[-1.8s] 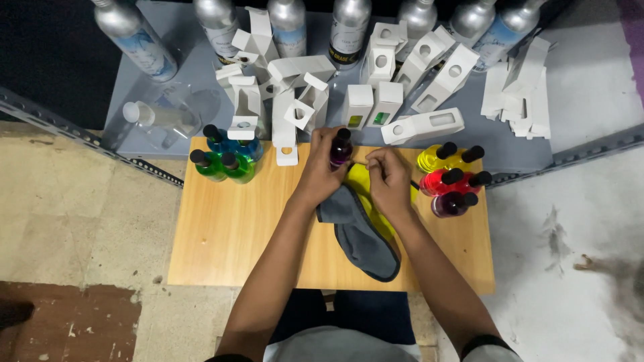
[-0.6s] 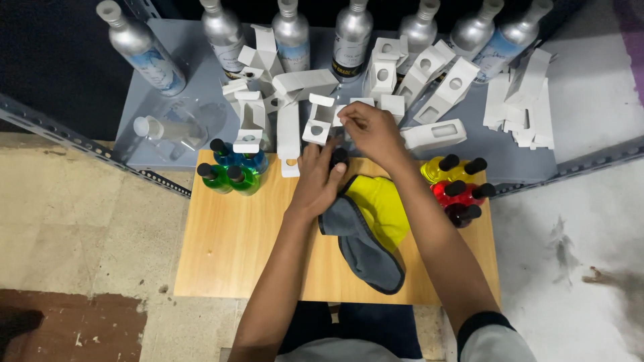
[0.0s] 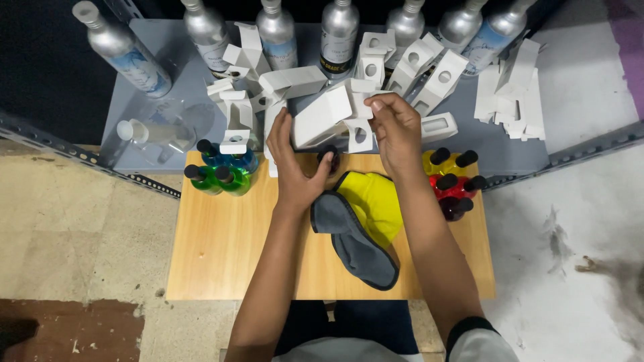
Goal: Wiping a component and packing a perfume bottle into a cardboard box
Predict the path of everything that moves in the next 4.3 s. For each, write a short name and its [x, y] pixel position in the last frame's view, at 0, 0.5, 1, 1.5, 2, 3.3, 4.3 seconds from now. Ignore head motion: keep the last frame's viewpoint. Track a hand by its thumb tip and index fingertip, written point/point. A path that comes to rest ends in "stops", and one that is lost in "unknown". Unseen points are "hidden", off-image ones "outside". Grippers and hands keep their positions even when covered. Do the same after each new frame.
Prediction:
purple perfume bottle with black cap: [328, 158] [330, 160] [385, 139] [407, 138] [401, 143] [396, 142] [385, 143]
white cardboard box with window: [325, 116] [303, 123] [332, 132] [331, 152] [330, 151] [343, 160] [337, 152]
left hand: [328, 151]/[288, 112] [307, 147]/[279, 120] [322, 154]/[310, 126] [313, 169]/[316, 139] [313, 157]/[308, 142] [303, 150]/[320, 154] [323, 147]/[314, 136]
right hand: [377, 103]/[370, 101] [328, 176]/[325, 148] [389, 130]/[390, 123] [416, 131]/[413, 126] [417, 135]/[409, 128] [412, 138]/[409, 128] [400, 141]/[401, 135]

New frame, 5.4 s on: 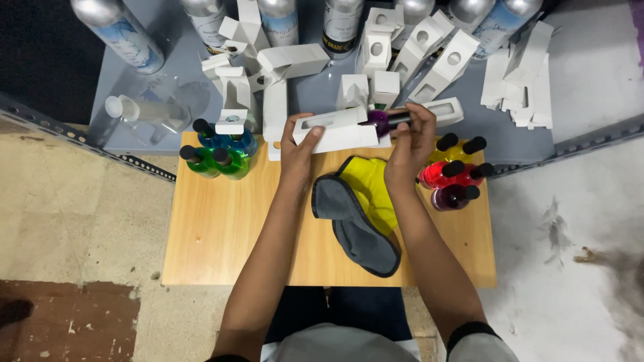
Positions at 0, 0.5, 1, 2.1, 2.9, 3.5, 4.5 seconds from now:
purple perfume bottle with black cap: [380, 122] [366, 120] [345, 148] [316, 160] [317, 157] stops
white cardboard box with window: [334, 131] [316, 120] [310, 122] [311, 114] stops
left hand: [320, 129]/[309, 117] [317, 126]/[304, 102] [317, 124]/[318, 118] [294, 113]/[321, 115] [297, 107]/[323, 122] [301, 107]/[318, 116] [299, 110]/[324, 126]
right hand: [403, 121]/[408, 108] [386, 125]/[393, 113] [371, 149]/[356, 134] [320, 191]/[324, 130] [321, 184]/[328, 123] [320, 182]/[328, 125] [321, 175]/[330, 128]

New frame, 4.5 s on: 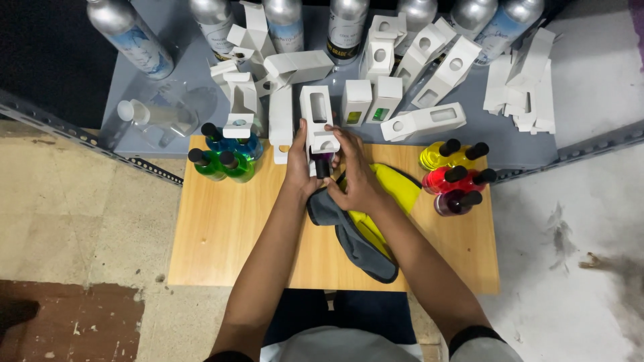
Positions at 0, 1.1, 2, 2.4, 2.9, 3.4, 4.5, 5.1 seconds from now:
purple perfume bottle with black cap: [321, 157] [321, 150] [322, 145] [324, 139] [324, 126] [326, 121] [328, 117] [332, 118]
white cardboard box with window: [318, 118] [320, 122] [321, 122] [322, 122] [323, 123] [325, 122] [327, 124] [330, 125]
left hand: [305, 113]/[329, 130] [305, 112]/[333, 128] [306, 115]/[335, 125] [305, 117]/[334, 126] [307, 118]/[335, 128] [310, 121]/[335, 128] [320, 125]/[335, 128] [322, 125]/[335, 126]
right hand: [326, 177]/[334, 131] [328, 172]/[336, 130] [328, 170]/[338, 128] [330, 166]/[339, 128] [330, 164]/[340, 126] [332, 161]/[341, 125] [334, 158]/[344, 127] [335, 158]/[347, 128]

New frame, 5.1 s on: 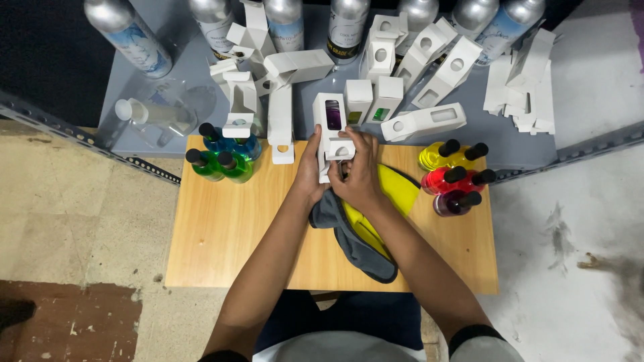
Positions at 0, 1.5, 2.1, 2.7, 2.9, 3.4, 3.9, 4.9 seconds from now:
purple perfume bottle with black cap: [333, 119] [321, 133] [325, 134] [324, 139] stops
white cardboard box with window: [331, 126] [321, 145] [326, 146] [326, 151] stops
left hand: [323, 126]/[336, 127] [321, 124]/[322, 125] [315, 125]/[316, 130] [315, 123]/[322, 118] [321, 122]/[330, 125] [330, 128]/[338, 126] [332, 134]/[335, 120] [328, 132]/[334, 120]
right hand: [336, 159]/[348, 129] [330, 173]/[331, 140] [339, 169]/[336, 136] [327, 176]/[332, 123] [326, 179]/[335, 122] [336, 182]/[347, 119] [324, 186]/[339, 118] [331, 180]/[335, 119]

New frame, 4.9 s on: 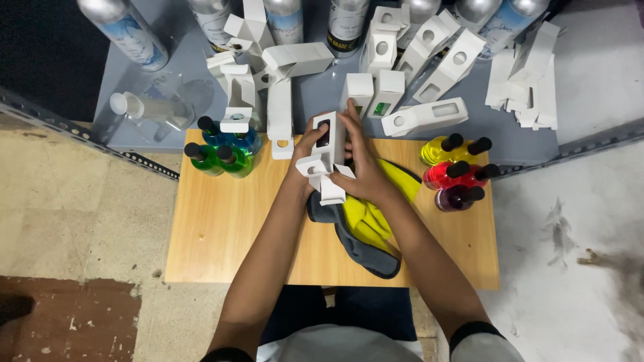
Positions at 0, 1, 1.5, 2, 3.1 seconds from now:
purple perfume bottle with black cap: [324, 136] [358, 134] [363, 128] [352, 130] [354, 137]
white cardboard box with window: [328, 146] [355, 136] [360, 137] [348, 138] [349, 141]
left hand: [328, 126]/[334, 114] [329, 125]/[347, 137] [330, 127]/[347, 122] [322, 121]/[335, 129] [329, 125]/[337, 135]
right hand: [331, 175]/[335, 113] [355, 155]/[368, 125] [333, 147]/[367, 144] [360, 148]/[371, 126] [370, 168]/[368, 147]

